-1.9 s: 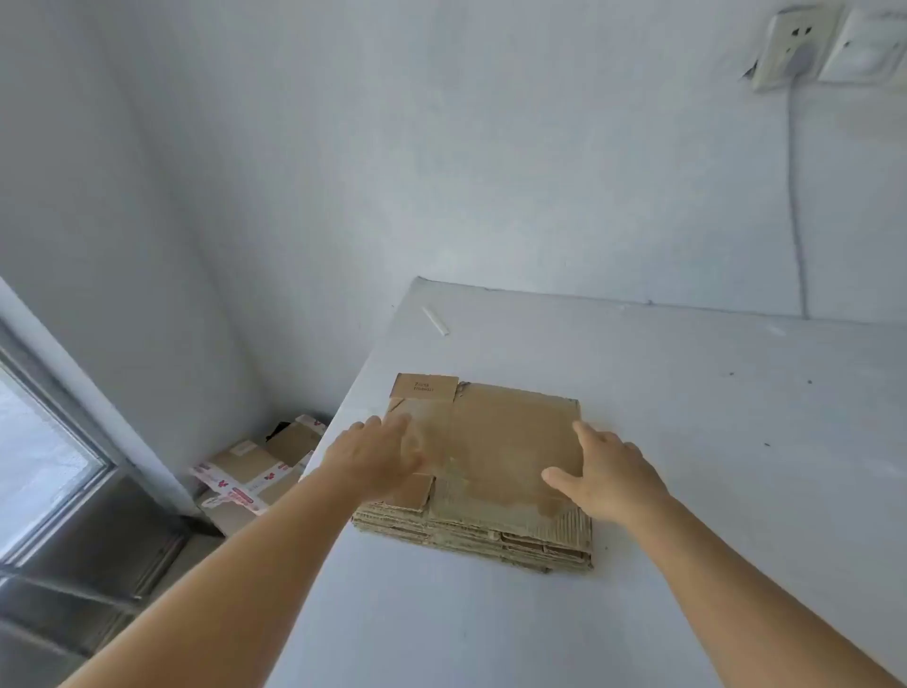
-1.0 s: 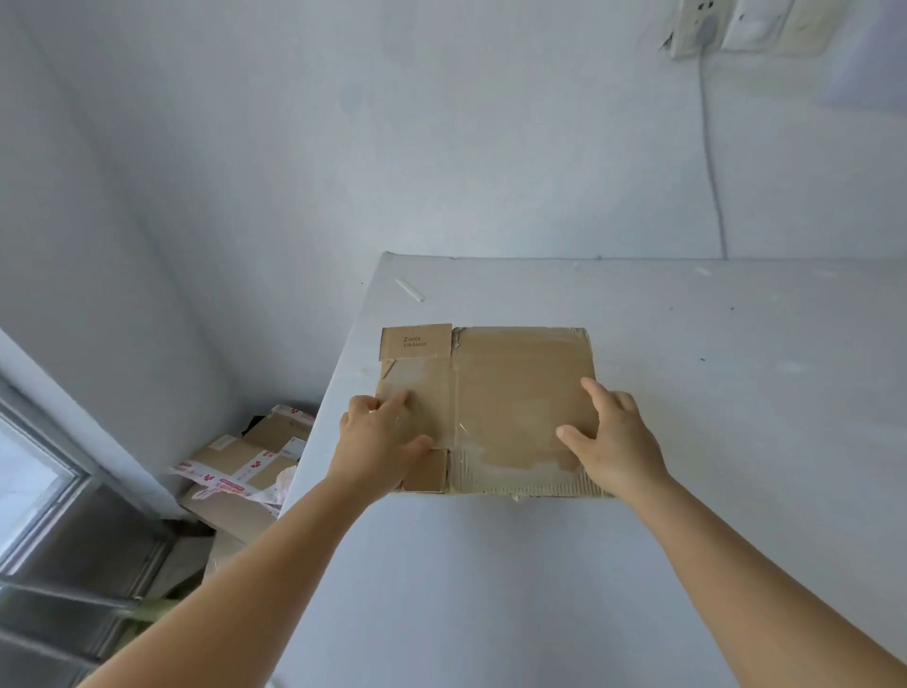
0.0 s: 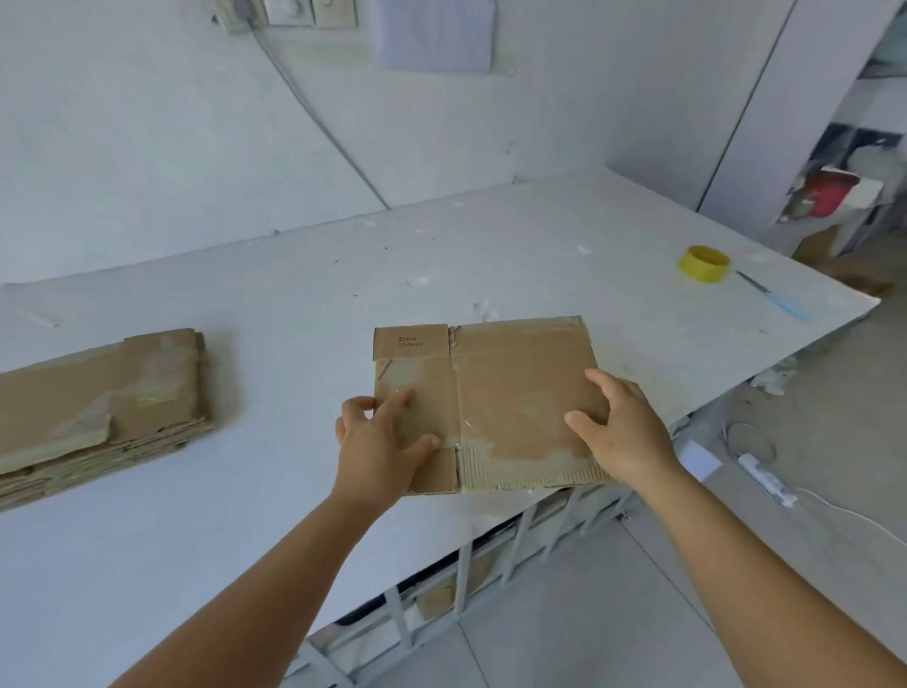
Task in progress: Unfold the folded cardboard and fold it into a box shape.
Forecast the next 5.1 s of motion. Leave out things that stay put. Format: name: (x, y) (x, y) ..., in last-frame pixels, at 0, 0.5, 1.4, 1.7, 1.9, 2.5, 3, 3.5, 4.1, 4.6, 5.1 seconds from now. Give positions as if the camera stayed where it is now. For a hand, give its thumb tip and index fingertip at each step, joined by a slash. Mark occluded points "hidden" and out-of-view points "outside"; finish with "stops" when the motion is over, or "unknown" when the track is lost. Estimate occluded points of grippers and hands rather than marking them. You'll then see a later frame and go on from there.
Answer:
brown cardboard box with small printed flap: (486, 406) (645, 365) (645, 286) (634, 280) (648, 268) (684, 231) (690, 235) (680, 241) (663, 254) stops
left hand: (433, 430)/(406, 384) (604, 376)/(576, 336) (620, 285)/(595, 266) (623, 280)/(590, 270) (638, 251)/(604, 259) (663, 202)/(672, 235) (688, 231)/(663, 202) (677, 226)/(675, 202) (684, 218)/(655, 221) (700, 241)/(682, 203) (707, 241)/(687, 204)
right hand: (571, 406)/(588, 363) (737, 369)/(749, 336) (711, 273)/(715, 255) (690, 261)/(689, 248) (698, 240)/(687, 245) (724, 208)/(713, 195) (740, 211)/(727, 185) (720, 209)/(718, 190) (693, 216)/(688, 213) (714, 204)/(694, 201) (729, 268)/(708, 264)

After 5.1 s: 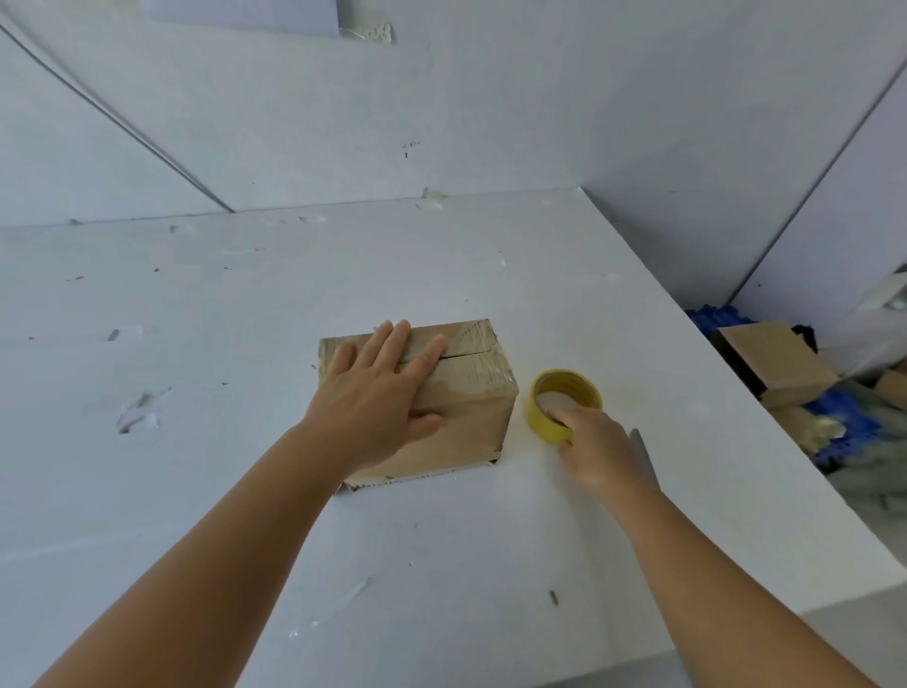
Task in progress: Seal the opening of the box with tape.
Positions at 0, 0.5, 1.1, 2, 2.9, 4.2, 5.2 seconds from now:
brown cardboard box with small printed flap: (421, 404) (420, 402) (408, 412) (403, 413) (403, 413) (400, 411) (407, 433)
yellow tape roll: (563, 406) (536, 304) (445, 295) (439, 314) (399, 319) (399, 320) (539, 378)
left hand: (449, 409)/(445, 325) (456, 402)/(435, 326) (403, 329)/(374, 286) (350, 311)/(367, 325) (276, 344)/(283, 375) (373, 393)/(335, 349) (393, 464)/(374, 355)
right hand: (570, 438)/(549, 414) (540, 329)/(539, 322) (430, 348)/(436, 341) (447, 324)/(488, 264) (416, 324)/(428, 297) (418, 316)/(428, 288) (494, 344)/(493, 352)

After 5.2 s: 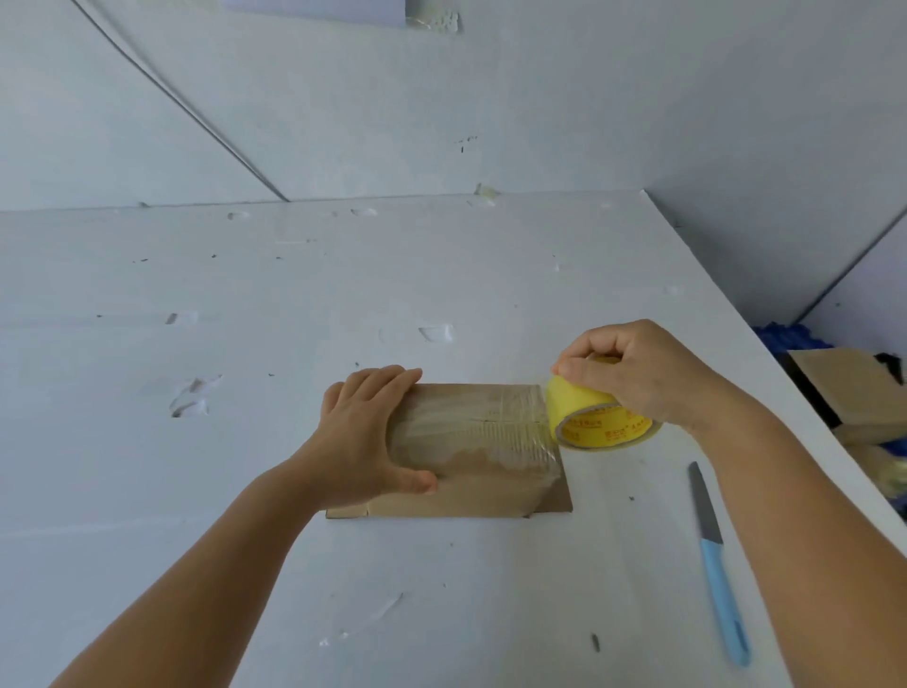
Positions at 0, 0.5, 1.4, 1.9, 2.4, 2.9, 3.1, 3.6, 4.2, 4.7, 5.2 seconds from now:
brown cardboard box with small printed flap: (451, 448) (447, 453) (447, 447) (447, 448) (456, 462) stops
yellow tape roll: (602, 407) (599, 436) (588, 435) (624, 447) (634, 439) (609, 436) (618, 436) (617, 434) (599, 435) stops
knife with light blue handle: (719, 563) (719, 563) (719, 563) (719, 563) (719, 563) (719, 563) (806, 578) (815, 485) (662, 454) (617, 526) (690, 564)
left hand: (439, 486)/(423, 365) (433, 492)/(419, 370) (568, 474)/(549, 363) (576, 464)/(549, 368) (563, 442)/(605, 376) (556, 407)/(618, 393) (560, 408)/(620, 393) (562, 418)/(615, 390) (563, 418)/(610, 377) (573, 409)/(608, 371) (569, 413)/(610, 374)
right hand: (555, 366)/(553, 375) (548, 402)/(550, 411) (584, 385)/(581, 396) (597, 418)/(594, 422) (611, 405)/(604, 407) (674, 447)/(669, 422) (679, 517)/(701, 474) (699, 458)/(683, 410) (628, 448)/(590, 406) (604, 520)/(586, 493) (586, 426)/(616, 412)

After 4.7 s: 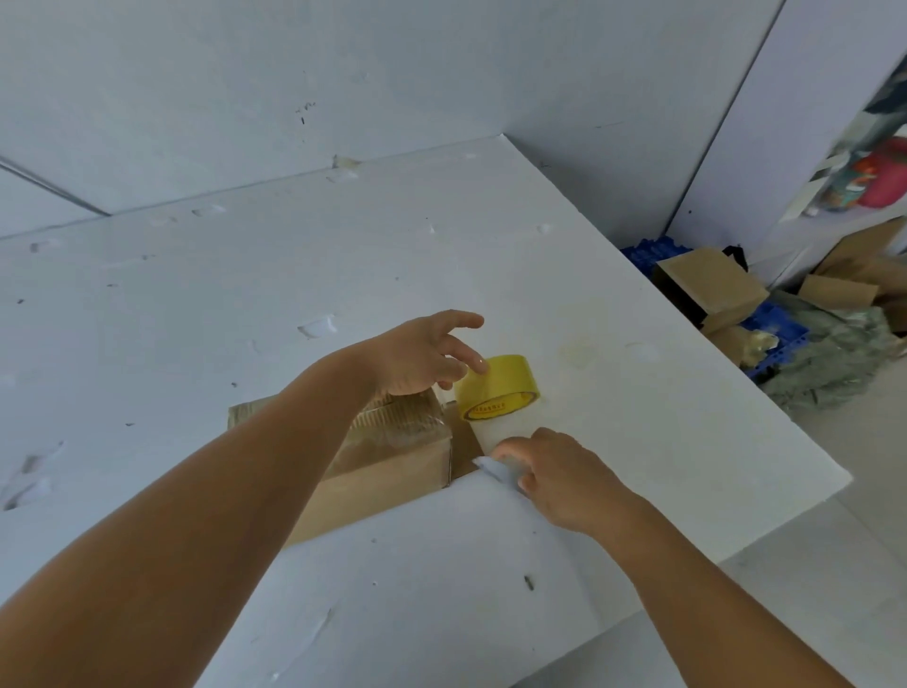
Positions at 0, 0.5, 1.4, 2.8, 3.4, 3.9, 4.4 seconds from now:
brown cardboard box with small printed flap: (361, 461) (363, 460) (366, 458) (333, 454) (345, 457) (311, 311) (312, 188)
yellow tape roll: (496, 387) (495, 389) (572, 378) (562, 384) stops
knife with light blue handle: (513, 475) (574, 493) stops
left hand: (458, 371)/(485, 324) (455, 377)/(487, 326) (433, 376)/(485, 304) (383, 445)/(372, 376) (273, 474)/(259, 434) (249, 330)/(223, 300) (268, 248)/(263, 211)
right hand: (514, 467)/(494, 447) (474, 384)/(499, 362) (555, 394)/(529, 369) (423, 398)/(413, 377) (415, 413)/(407, 442) (395, 285)/(387, 275) (344, 238)/(340, 201)

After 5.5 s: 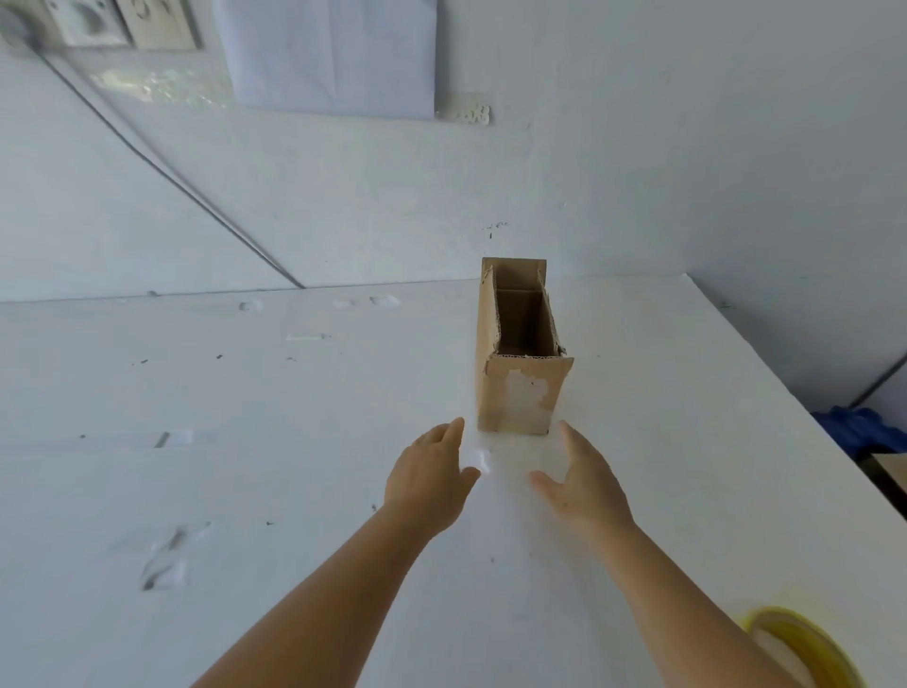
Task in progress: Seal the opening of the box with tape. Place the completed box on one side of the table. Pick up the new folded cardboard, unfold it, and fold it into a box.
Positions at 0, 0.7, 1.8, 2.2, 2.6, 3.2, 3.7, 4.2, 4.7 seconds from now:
left hand: (476, 459)/(459, 409) outside/(142, 662) outside outside outside outside outside outside outside
right hand: (530, 466)/(560, 417) outside/(295, 609) outside outside outside outside outside outside outside

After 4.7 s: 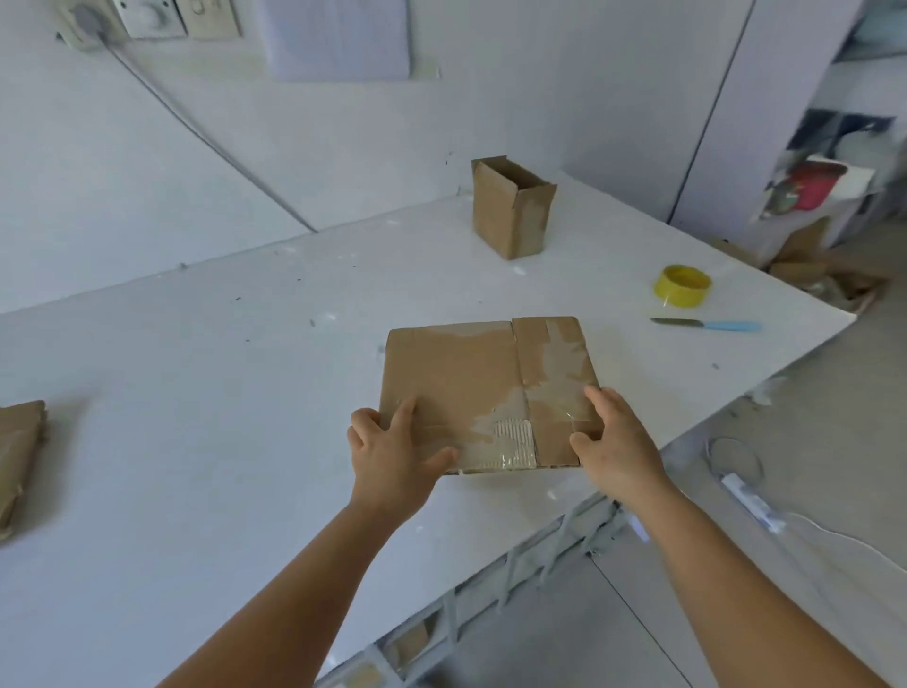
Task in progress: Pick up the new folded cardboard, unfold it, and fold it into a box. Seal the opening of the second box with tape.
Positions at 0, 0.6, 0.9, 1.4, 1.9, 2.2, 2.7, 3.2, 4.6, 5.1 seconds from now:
brown cardboard box with torn patches: (489, 396) (560, 315) (560, 297) (575, 279) (626, 221) (637, 245) (620, 273) (623, 280) (628, 276) (621, 281)
yellow tape roll: (683, 285) (683, 285) (683, 285) (683, 285) (683, 285) (683, 285) (683, 285) (683, 285) (664, 250) (613, 215)
left hand: (451, 443)/(411, 395) (536, 341)/(498, 309) (543, 320)/(504, 293) (571, 280)/(533, 289) (631, 228)/(592, 220) (673, 245)/(605, 234) (604, 258)/(564, 231) (634, 240)/(601, 250) (671, 232)/(631, 224) (637, 233)/(602, 205)
right hand: (578, 428)/(585, 380) (639, 333)/(642, 300) (637, 308)/(638, 279) (631, 261)/(617, 252) (699, 199)/(665, 181) (679, 233)/(660, 208) (657, 242)/(661, 203) (652, 242)/(637, 234) (693, 247)/(679, 242) (636, 223)/(646, 219)

